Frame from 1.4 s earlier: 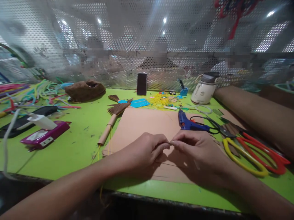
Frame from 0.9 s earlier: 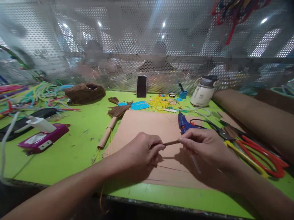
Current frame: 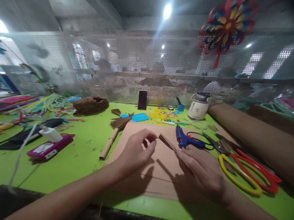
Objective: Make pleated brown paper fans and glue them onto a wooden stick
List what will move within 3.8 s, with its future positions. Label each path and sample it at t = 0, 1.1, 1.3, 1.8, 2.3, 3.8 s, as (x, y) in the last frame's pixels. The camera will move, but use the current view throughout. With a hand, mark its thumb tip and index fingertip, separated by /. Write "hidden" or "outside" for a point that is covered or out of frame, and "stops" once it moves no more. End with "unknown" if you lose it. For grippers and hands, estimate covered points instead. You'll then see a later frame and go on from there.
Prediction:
pleated brown paper piece: (168, 144) (172, 163) (173, 162) (164, 143) (164, 144) (146, 136)
large scissors with yellow and red handles: (232, 161) (232, 161) (232, 161) (232, 161) (232, 161) (194, 168)
left hand: (158, 143)/(159, 142) (179, 158)/(172, 163) (177, 158)/(172, 158) (167, 145)/(164, 146) (164, 140)/(162, 143) (140, 127)/(138, 129)
right hand: (182, 160)/(175, 156) (173, 144)/(180, 155) (172, 143)/(177, 153) (168, 155)/(175, 166) (171, 158)/(175, 167) (191, 178)/(190, 155)

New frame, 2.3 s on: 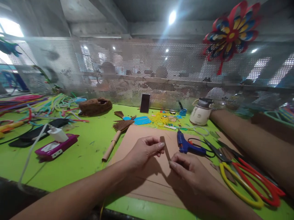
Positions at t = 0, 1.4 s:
pleated brown paper piece: (165, 149) (149, 141)
large scissors with yellow and red handles: (233, 170) (196, 174)
left hand: (166, 146)/(163, 149) (143, 132)/(142, 134)
right hand: (172, 163)/(176, 173) (191, 186)/(190, 162)

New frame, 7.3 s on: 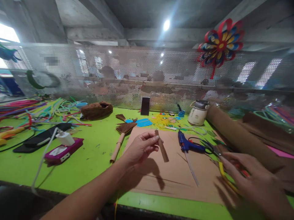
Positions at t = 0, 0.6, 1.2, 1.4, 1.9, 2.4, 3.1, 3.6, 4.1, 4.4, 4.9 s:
pleated brown paper piece: (162, 146) (162, 150) (164, 145) (168, 152) (176, 154) (176, 157) (179, 157) (178, 155) (174, 149) stops
large scissors with yellow and red handles: (225, 163) (231, 166) stops
left hand: (159, 138)/(158, 140) (162, 141)/(164, 144) (168, 147)/(168, 152) (175, 156)/(175, 159) (164, 149)/(165, 140) (165, 148)/(160, 131) (171, 153)/(169, 143) (169, 149)/(167, 155) (175, 159)/(175, 165) (175, 159)/(170, 167) (175, 157)/(176, 162)
right hand: (217, 161)/(215, 156) (159, 156)/(165, 170) (165, 152)/(169, 163) (169, 147)/(170, 152) (175, 144)/(176, 147) (168, 151)/(167, 154) (170, 151)/(174, 156) (171, 149)/(174, 157) (172, 151)/(172, 151) (171, 149)/(172, 153) (172, 149)/(171, 151)

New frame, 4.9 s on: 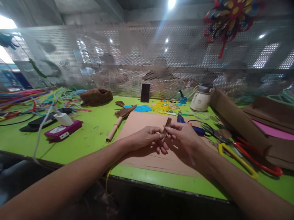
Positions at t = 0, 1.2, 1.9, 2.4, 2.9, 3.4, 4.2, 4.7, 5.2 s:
pleated brown paper piece: (166, 130) (162, 132) (160, 131) (160, 130) (159, 131) (159, 134) (158, 138) (158, 139) (158, 135)
left hand: (167, 136)/(169, 141) (161, 129)/(159, 132) (158, 127)/(156, 131) (164, 135)/(161, 132) (158, 126)/(156, 130) (161, 130)/(156, 129) (159, 133)/(158, 130) (160, 131)/(155, 130) (159, 123)/(156, 126)
right hand: (165, 129)/(164, 131) (162, 131)/(160, 126) (162, 131)/(161, 126) (162, 132)/(160, 127) (161, 132)/(160, 129) (160, 132)/(158, 131) (160, 132)/(159, 133) (160, 134)/(158, 135) (162, 131)/(160, 131)

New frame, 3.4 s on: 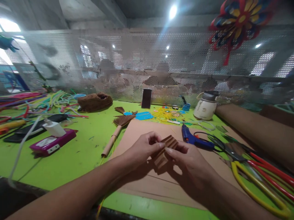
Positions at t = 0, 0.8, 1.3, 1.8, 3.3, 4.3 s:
pleated brown paper piece: (164, 152) (164, 158) (163, 159) (163, 154) (173, 157) (168, 149)
left hand: (166, 146)/(160, 145) (165, 152)/(163, 147) (166, 149)/(159, 146) (165, 140)/(161, 142) (171, 149)/(165, 159) (167, 148)/(161, 151)
right hand: (166, 150)/(163, 148) (166, 151)/(164, 151) (166, 154)/(163, 153) (168, 149)/(165, 148) (180, 141)/(178, 140) (177, 140)/(173, 130)

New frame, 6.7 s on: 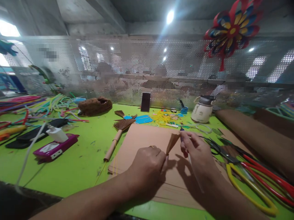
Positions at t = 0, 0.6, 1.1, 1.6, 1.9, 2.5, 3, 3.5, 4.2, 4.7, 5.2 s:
pleated brown paper piece: (171, 145) (172, 148) (171, 145) (174, 144) (171, 142) (169, 143) (170, 143) (169, 141) (160, 135) (160, 135) (154, 128)
large scissors with yellow and red handles: (239, 171) (239, 171) (239, 171) (239, 171) (239, 171) (239, 171) (239, 171) (239, 171) (242, 171) (240, 167) (237, 158)
left hand: (164, 164)/(163, 167) (162, 170)/(164, 167) (161, 162)/(163, 164) (159, 157)/(161, 159) (157, 145)/(162, 135) unknown
right hand: (183, 134)/(181, 139) (181, 135)/(181, 139) (186, 133)/(187, 142) (187, 135)/(185, 149) (177, 141)/(175, 146) (167, 151)/(168, 157) (168, 154)/(174, 162) (170, 151)/(175, 157) (224, 146)/(229, 155) (239, 171)/(234, 157) (246, 155)/(240, 147)

